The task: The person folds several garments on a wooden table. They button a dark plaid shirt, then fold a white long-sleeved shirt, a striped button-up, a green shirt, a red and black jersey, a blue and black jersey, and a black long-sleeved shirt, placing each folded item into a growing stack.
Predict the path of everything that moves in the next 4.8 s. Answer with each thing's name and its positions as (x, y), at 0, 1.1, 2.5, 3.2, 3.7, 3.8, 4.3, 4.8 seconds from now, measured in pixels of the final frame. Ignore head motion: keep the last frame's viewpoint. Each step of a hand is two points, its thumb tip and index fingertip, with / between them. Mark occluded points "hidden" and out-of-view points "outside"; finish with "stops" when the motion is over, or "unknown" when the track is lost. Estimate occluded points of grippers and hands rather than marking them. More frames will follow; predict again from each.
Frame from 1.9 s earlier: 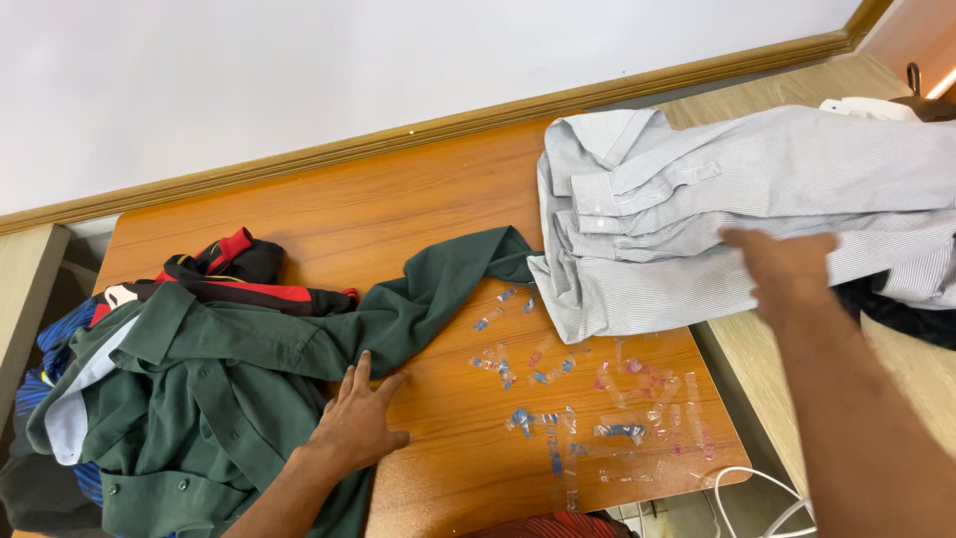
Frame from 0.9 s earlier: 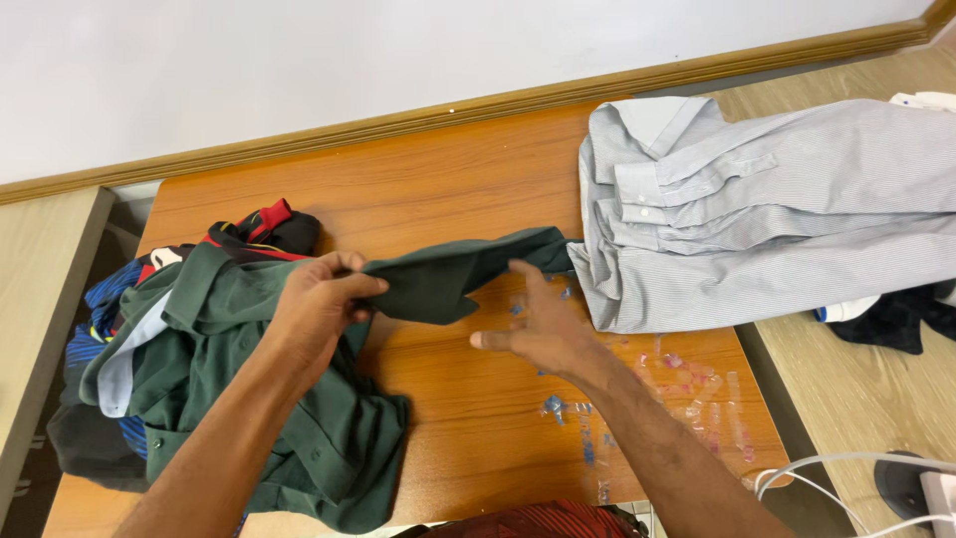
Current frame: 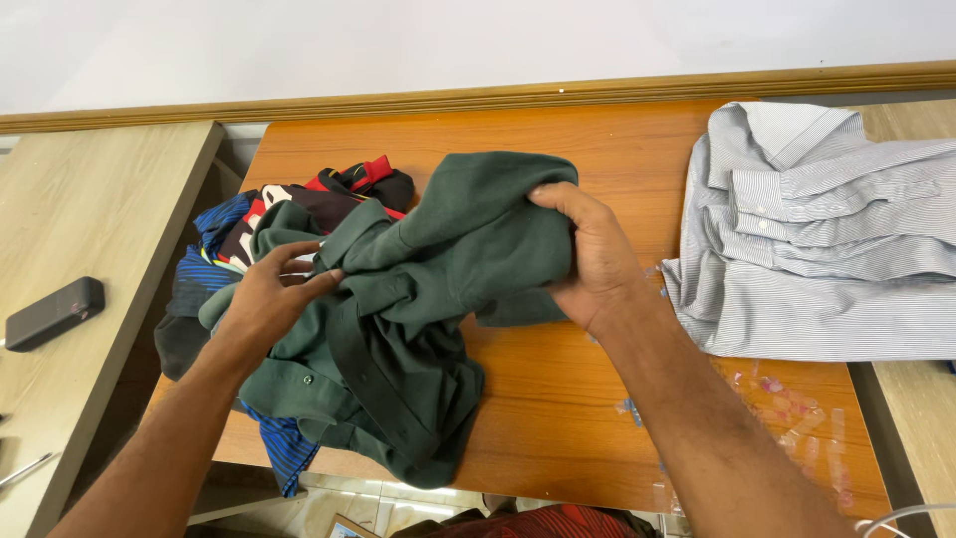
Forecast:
dark green button-up shirt: (396, 314) (405, 343) (613, 210) (643, 264) outside (920, 208) stops
left hand: (337, 279)/(313, 246) (464, 271)/(470, 231) (604, 305)/(555, 191) (636, 160)/(620, 145) (567, 353)/(546, 306) (560, 348)/(540, 309) (387, 306)/(361, 277) (362, 373)/(334, 317)
right hand: (541, 188)/(514, 187) (495, 259)/(488, 248) (666, 90)/(606, 111) (662, 188)/(666, 140) outside (893, 233)/(947, 275) (580, 305)/(585, 315) (517, 325)/(530, 329)

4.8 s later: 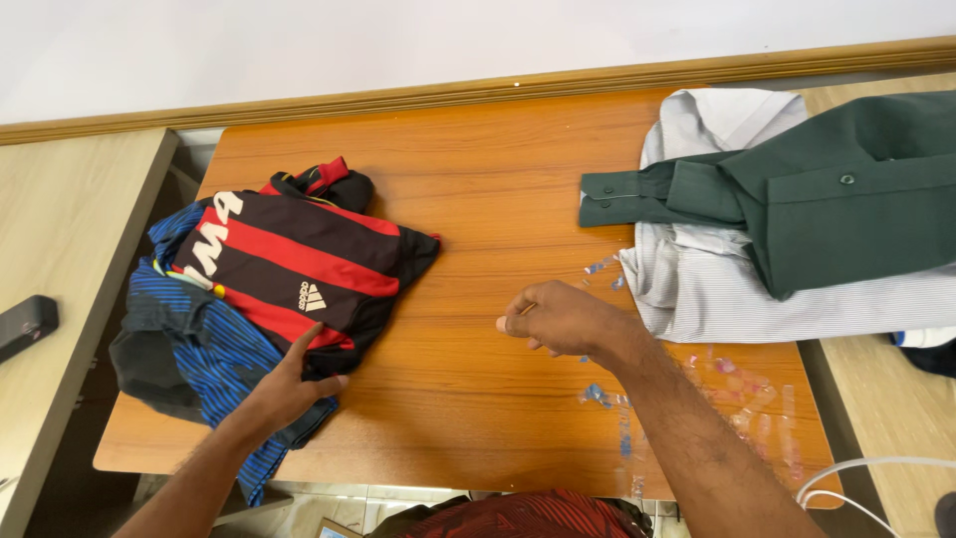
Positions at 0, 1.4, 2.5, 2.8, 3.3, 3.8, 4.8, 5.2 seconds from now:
red and black jersey: (299, 269) (447, 293) (460, 290) (512, 285) (558, 224) (645, 220) (846, 237) (821, 220)
left hand: (346, 382)/(315, 325) (422, 241)/(419, 203) (365, 160)/(393, 176) (467, 136)/(488, 151) (531, 187)/(533, 163) (597, 270)/(574, 187) (532, 358)/(528, 337) (350, 324)/(316, 288)
right hand: (499, 325)/(513, 327) (493, 181)/(464, 193) (492, 211)/(502, 218) (482, 235)/(485, 212) (629, 137)/(567, 128) (623, 161)/(626, 117) (839, 216)/(905, 246) (611, 302)/(626, 306)

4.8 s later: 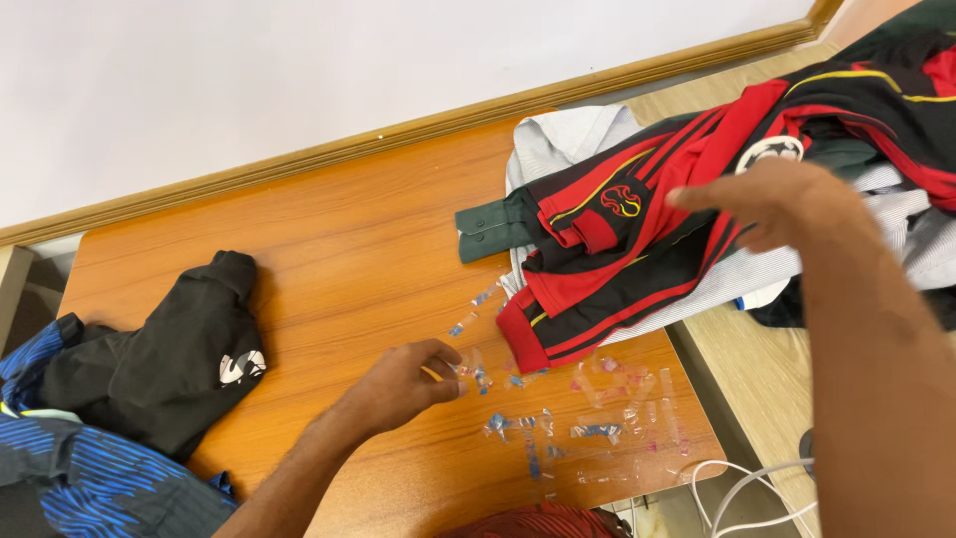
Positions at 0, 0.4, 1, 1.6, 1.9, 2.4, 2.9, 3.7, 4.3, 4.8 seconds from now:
red and black jersey: (687, 217) (572, 275) stops
blue and black jersey: (105, 478) (105, 478) (127, 446) (132, 458) (132, 450) (151, 354) (270, 338) (336, 344) (433, 235) (579, 283)
left hand: (456, 386)/(451, 365) (267, 397)/(221, 368) (236, 486)/(201, 486) (224, 513)/(229, 496) (210, 485)/(195, 476) (131, 323)/(114, 292) (368, 366)/(286, 253) (347, 260)/(302, 223) (438, 420)/(423, 343) (402, 421)/(399, 390)
right hand: (683, 198)/(741, 212) (514, 316)/(534, 314) (430, 351)/(457, 330) (396, 358)/(425, 337) (386, 357)/(413, 337) (275, 382)/(267, 265) (294, 247)/(302, 261) (366, 273)/(373, 247) (416, 153)/(394, 154) (793, 41)/(790, 40)

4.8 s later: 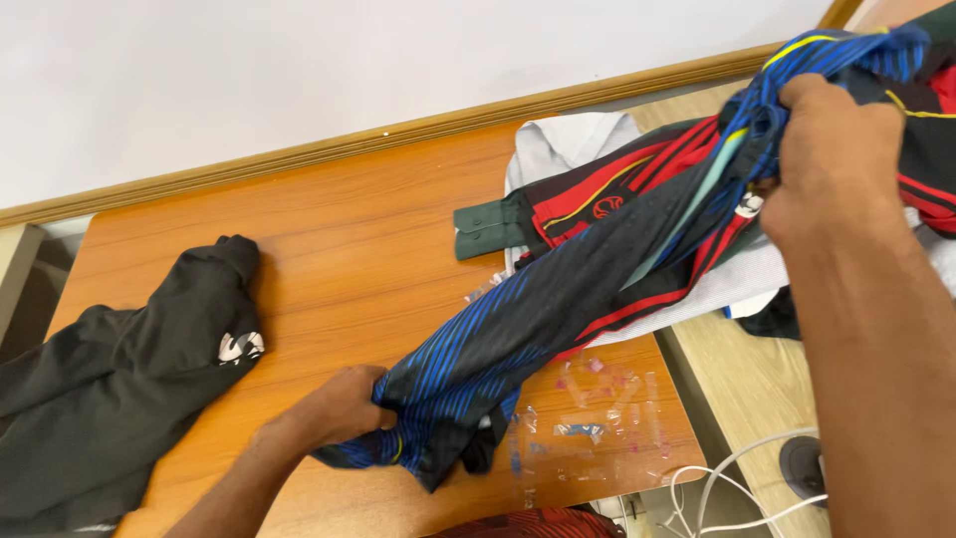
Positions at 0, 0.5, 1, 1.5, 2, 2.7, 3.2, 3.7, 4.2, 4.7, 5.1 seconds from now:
blue and black jersey: (575, 291) (736, 167) (700, 193) stops
black long-sleeved shirt: (127, 381) (127, 381) (127, 381) (127, 381) (127, 381) (195, 389) (306, 375) (305, 325) (320, 362) (328, 359) (299, 326)
left hand: (393, 423)/(391, 392) (547, 237)/(523, 180) (372, 359)/(354, 345) (225, 456)/(190, 422) (206, 506)/(206, 485) (234, 394)/(238, 362) (267, 328)/(281, 289) (174, 245)/(185, 217) (318, 302)/(313, 295) (228, 286)/(235, 273) (114, 243)/(144, 240)
right hand: (787, 62)/(785, 61) (892, 60)/(951, 30) (518, 277)/(526, 258) (420, 321)/(433, 303) (352, 334)/(371, 314) (321, 347)/(345, 318) (342, 384)/(388, 310) (355, 213)/(352, 201) (300, 269)/(322, 260) (435, 234)/(426, 217) (414, 179)/(393, 155)

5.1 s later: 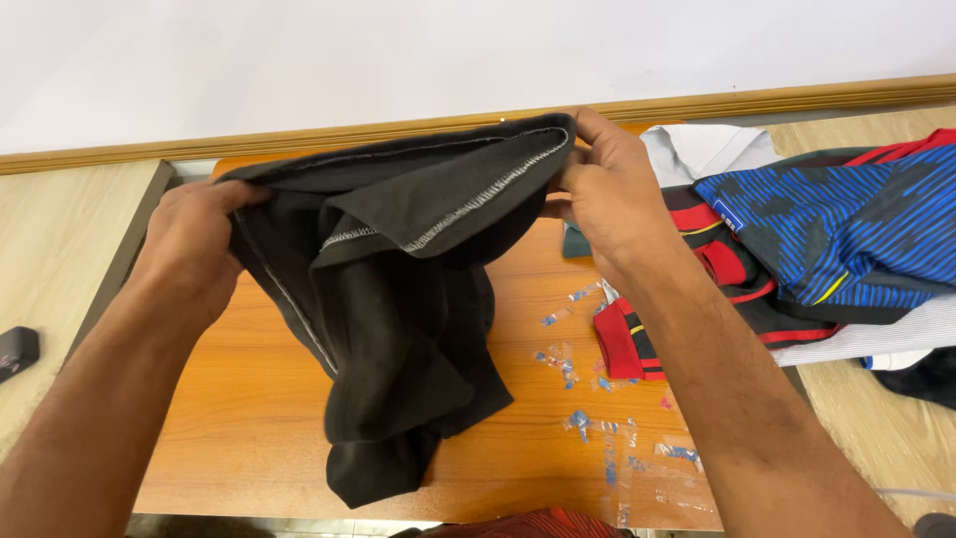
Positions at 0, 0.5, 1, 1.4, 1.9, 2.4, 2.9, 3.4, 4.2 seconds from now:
black long-sleeved shirt: (403, 291) (391, 306) (425, 337) (432, 335) (440, 346) (449, 343) (448, 361) (478, 358) (383, 303)
left hand: (250, 185)/(273, 186) (297, 149)/(329, 168) (403, 305)/(386, 290) (297, 323)/(313, 334) (335, 314)/(337, 321) (357, 287)/(380, 295) (420, 290)/(447, 279) (372, 331)/(347, 258) (235, 362)/(243, 325)
right hand: (542, 163)/(525, 135) (497, 265)/(474, 213) (503, 236)/(515, 221) (543, 278)/(565, 266) (567, 366)/(584, 305) (490, 345)/(511, 308) (420, 321)/(455, 279) (403, 298)/(371, 299) (415, 115)/(395, 117)

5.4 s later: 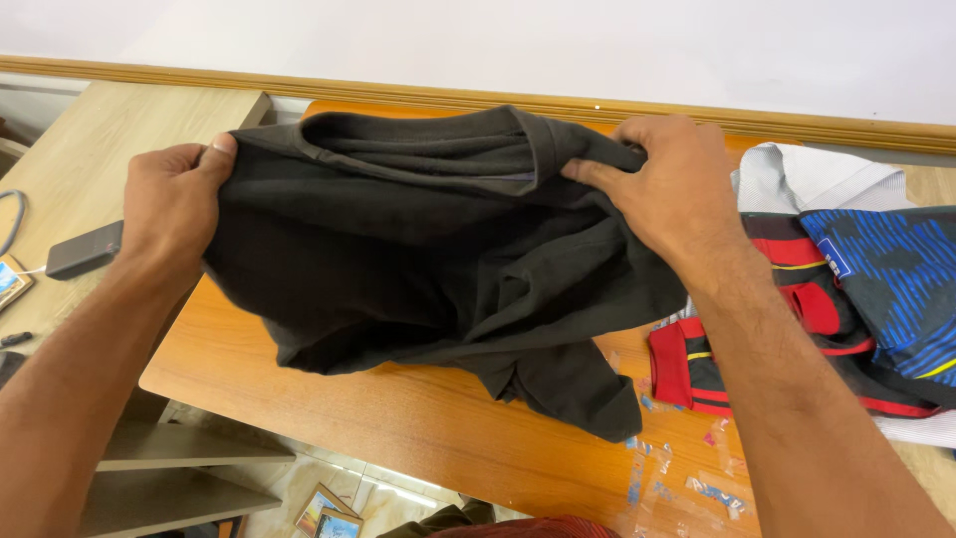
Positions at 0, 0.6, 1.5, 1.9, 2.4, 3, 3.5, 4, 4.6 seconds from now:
black long-sleeved shirt: (441, 254) (466, 254) (460, 322) (432, 289) (455, 284) (433, 290) (422, 308) (419, 284) (420, 298)
left hand: (238, 143)/(243, 174) (231, 146)/(245, 160) (425, 267)/(433, 193) (367, 106)/(385, 144) (439, 230)/(437, 169) (400, 196)/(420, 200) (465, 275)/(469, 203) (324, 133)/(277, 116) (427, 254)/(446, 221)
right hand: (578, 176)/(619, 159) (698, 159)/(709, 155) (506, 186)/(545, 224) (543, 305)/(566, 274) (514, 198)/(535, 185) (534, 294)/(559, 280) (493, 246)/(476, 191) (529, 289)/(546, 254) (467, 335)/(479, 311)

